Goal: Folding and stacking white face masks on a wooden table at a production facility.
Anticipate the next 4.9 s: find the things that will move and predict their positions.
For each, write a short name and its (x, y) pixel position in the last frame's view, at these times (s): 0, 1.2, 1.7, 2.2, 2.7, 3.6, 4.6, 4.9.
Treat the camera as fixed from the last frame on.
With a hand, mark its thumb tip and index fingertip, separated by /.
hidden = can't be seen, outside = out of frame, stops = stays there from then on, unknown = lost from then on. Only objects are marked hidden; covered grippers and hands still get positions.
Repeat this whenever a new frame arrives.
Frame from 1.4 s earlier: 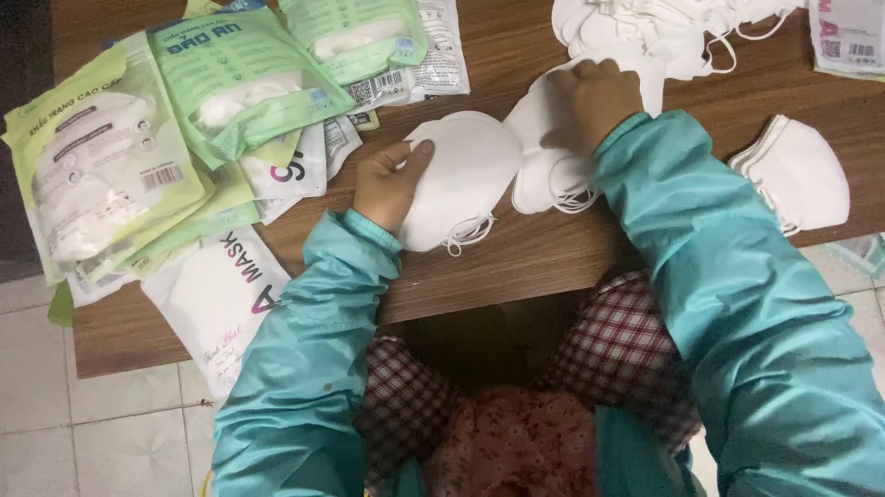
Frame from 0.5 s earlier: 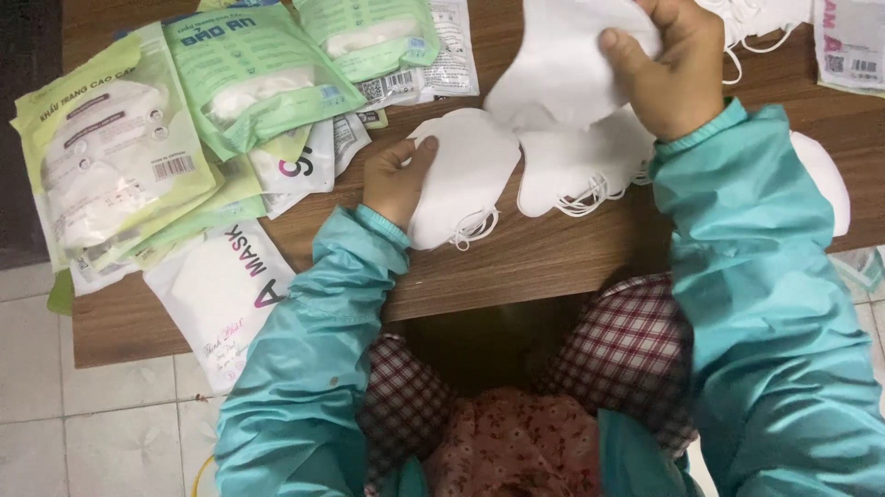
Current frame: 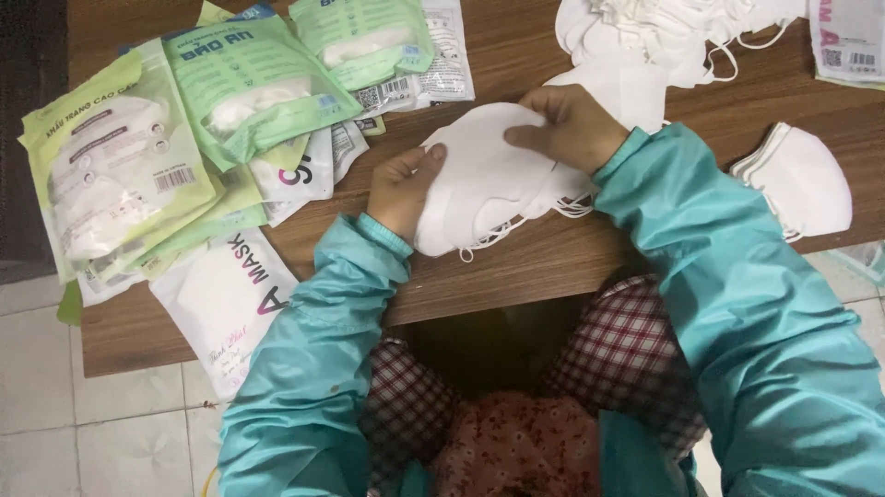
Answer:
stack of white face masks: (463, 191) (464, 174) (454, 171) (464, 186) (466, 177) (469, 180) (466, 179) (457, 178)
white folded face mask: hidden (552, 133) (572, 107) (487, 165) hidden hidden hidden hidden
white folded face mask: hidden hidden hidden hidden hidden (553, 134) (554, 134) (569, 59)
left hand: (438, 153)/(444, 156) (424, 146)/(429, 149) (420, 145)/(424, 149) (435, 150)/(441, 151) (437, 151)/(440, 151) (436, 153)/(441, 153) (434, 152)/(437, 152) (426, 150)/(430, 151)
right hand: (515, 139)/(509, 124) (566, 137)/(573, 91) (593, 73)/(600, 29) (512, 130)/(510, 113) (508, 118)/(509, 114) (561, 142)/(569, 111) (573, 96)/(561, 81) (617, 33)/(617, 20)

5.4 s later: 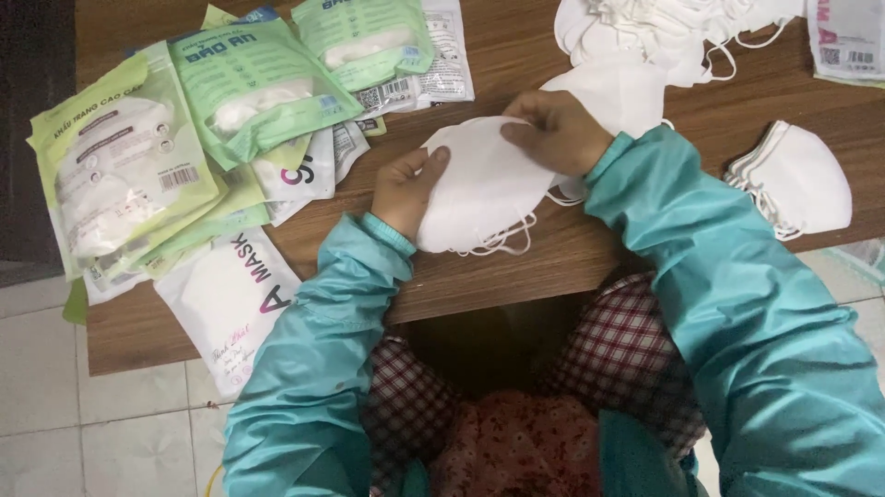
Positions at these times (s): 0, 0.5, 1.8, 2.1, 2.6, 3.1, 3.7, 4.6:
stack of white face masks: (467, 191) (465, 177) (451, 177) (470, 183) (471, 174) (469, 178) (453, 179) (462, 189)
white folded face mask: (557, 141) (554, 137) (532, 139) (486, 169) hidden hidden hidden hidden
white folded face mask: hidden hidden hidden (602, 106) (602, 106) (602, 106) (570, 127) (481, 159)
right hand: (510, 133)/(504, 132) (554, 120)/(557, 94) (555, 90)/(548, 78) (512, 134)/(509, 122) (489, 172)/(480, 103) (533, 95)/(529, 89) (569, 126)/(586, 62) (513, 109)/(516, 111)

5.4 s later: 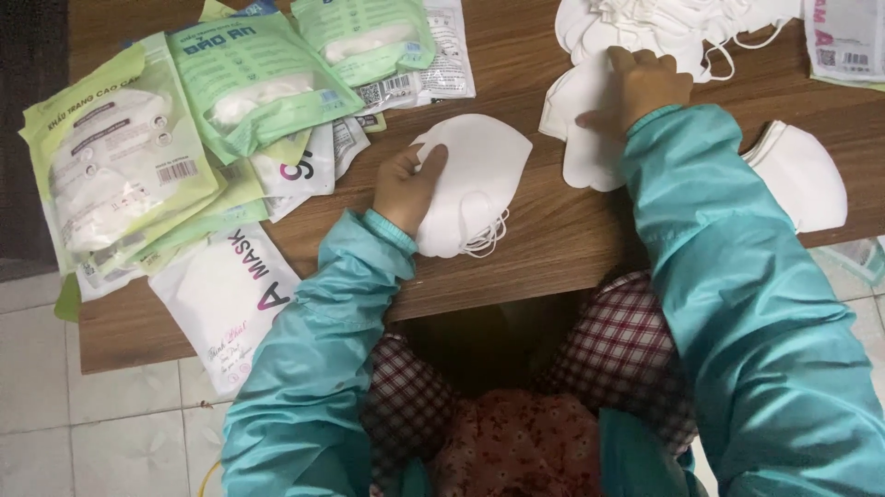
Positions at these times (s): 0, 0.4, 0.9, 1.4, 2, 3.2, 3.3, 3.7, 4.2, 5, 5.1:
white folded face mask: (588, 117) (586, 118) (584, 104) (509, 162) (484, 182) hidden hidden hidden hidden hidden hidden
white folded face mask: hidden hidden hidden (609, 95) (609, 95) (591, 112) (591, 111) (516, 120) (478, 170) hidden hidden
left hand: (440, 154)/(443, 152) (443, 156)/(446, 155) (440, 151)/(444, 155) (450, 153)/(461, 159) (449, 153)/(457, 159) (444, 149)/(451, 155) (444, 149)/(449, 155) (440, 147)/(448, 159) (439, 144)/(447, 150) (429, 141)/(438, 145) (430, 141)/(439, 145)
right hand: (586, 123)/(613, 50) (586, 124)/(614, 74) (609, 69)/(612, 25) (524, 131)/(519, 105) (499, 151)/(496, 131) (627, 67)/(631, 30) (619, 59)/(628, 45) (572, 76)/(579, 57) (518, 130)/(522, 118) (524, 119)/(523, 110) (560, 96)/(561, 86)

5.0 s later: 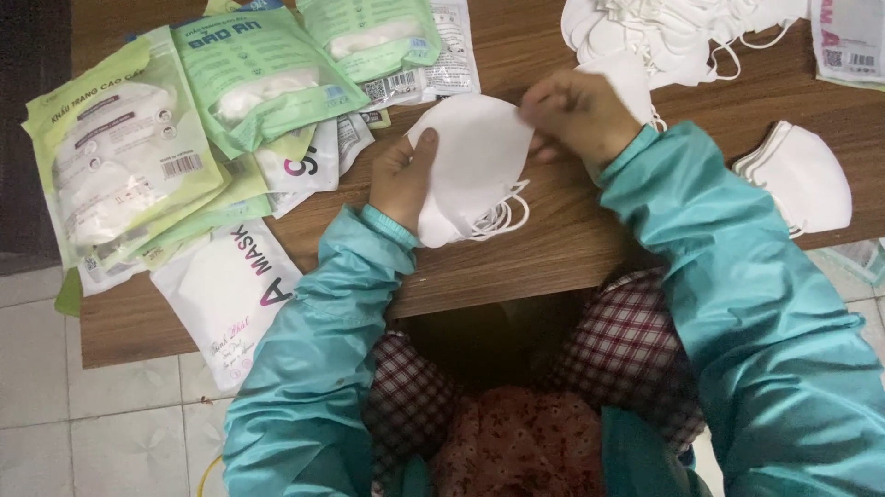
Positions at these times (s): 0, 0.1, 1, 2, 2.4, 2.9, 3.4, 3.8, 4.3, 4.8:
stack of white face masks: (469, 168) (469, 169) (461, 174) (468, 169) (469, 175) (426, 154) (423, 150) (427, 149) (443, 157) (458, 166)
white folded face mask: (618, 91) (618, 91) (598, 89) (478, 151) hidden hidden hidden hidden hidden hidden
small bunch of white face masks: hidden hidden hidden hidden hidden hidden (486, 181) (491, 161) (569, 106) (558, 111)
left hand: (429, 138)/(438, 141) (430, 138)/(439, 141) (436, 144)/(427, 138) (433, 140)/(444, 137) (448, 158)/(393, 82) (379, 129)/(381, 103) (381, 131)/(386, 107) (384, 132)/(389, 108) (405, 140)/(408, 118) (426, 146)/(432, 128)
right hand: (525, 115)/(524, 106) (561, 92)/(563, 82) (639, 32)/(643, 23) (506, 116)/(529, 47) (500, 129)/(493, 103) (437, 240)/(431, 176) (482, 244)/(469, 177) (468, 185)/(490, 164) (609, 170)/(572, 99) (564, 113)/(595, 19)

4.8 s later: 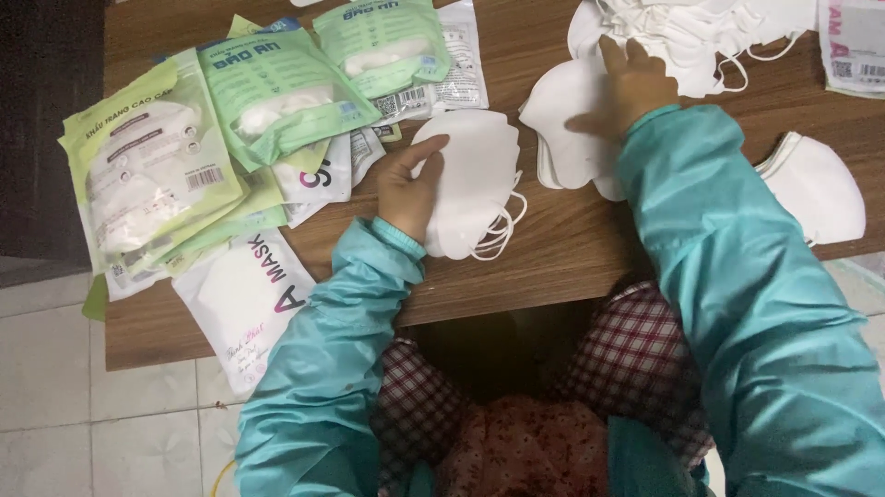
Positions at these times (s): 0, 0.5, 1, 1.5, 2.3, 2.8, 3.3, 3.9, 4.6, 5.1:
white folded face mask: hidden (565, 116) (576, 120) (576, 131) (571, 134) (569, 143) (546, 142) hidden hidden hidden
left hand: (438, 160)/(443, 143) (441, 163)/(447, 145) (444, 163)/(450, 147) (445, 165)/(452, 147) (446, 162)/(452, 145) (446, 162)/(452, 147) (456, 159)/(453, 149) (450, 156)/(455, 156) stops
right hand: (575, 127)/(605, 35) (587, 98)/(601, 25) (613, 88)/(624, 18) (624, 93)/(619, 64) (586, 116)/(602, 66) (595, 115)/(596, 94) (570, 106)/(573, 91) (575, 107)/(599, 66) (577, 120)/(615, 63) (586, 115)/(601, 86)

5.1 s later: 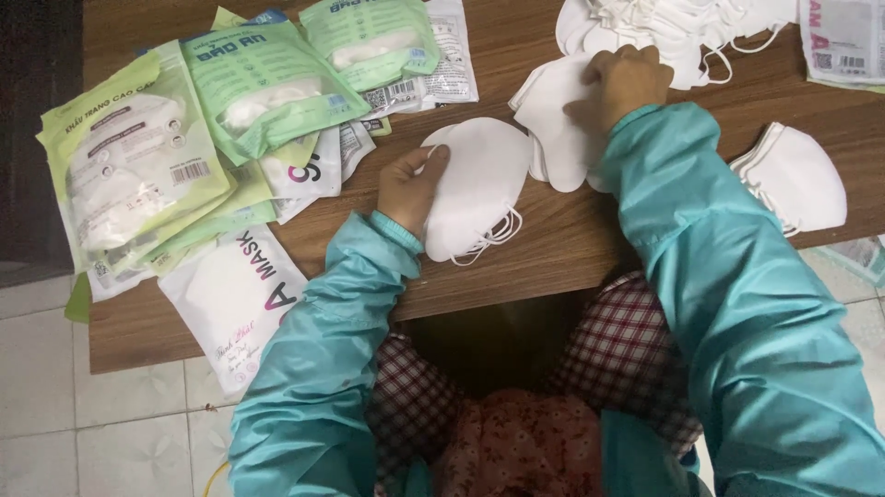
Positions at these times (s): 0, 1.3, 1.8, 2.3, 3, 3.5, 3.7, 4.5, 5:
white folded face mask: (561, 117) (557, 109) (569, 69) (481, 165) hidden hidden hidden hidden hidden
white folded face mask: hidden hidden hidden (569, 113) (569, 113) (569, 113) (569, 113) (559, 119) (550, 98)
right hand: (576, 111)/(591, 82) (580, 89)/(588, 59) (614, 38)/outside (510, 131)/(506, 121) (565, 115)/(597, 49) (562, 123)/(596, 53) (562, 122)/(597, 44) (569, 101)/(583, 59) (568, 76)/(587, 28)

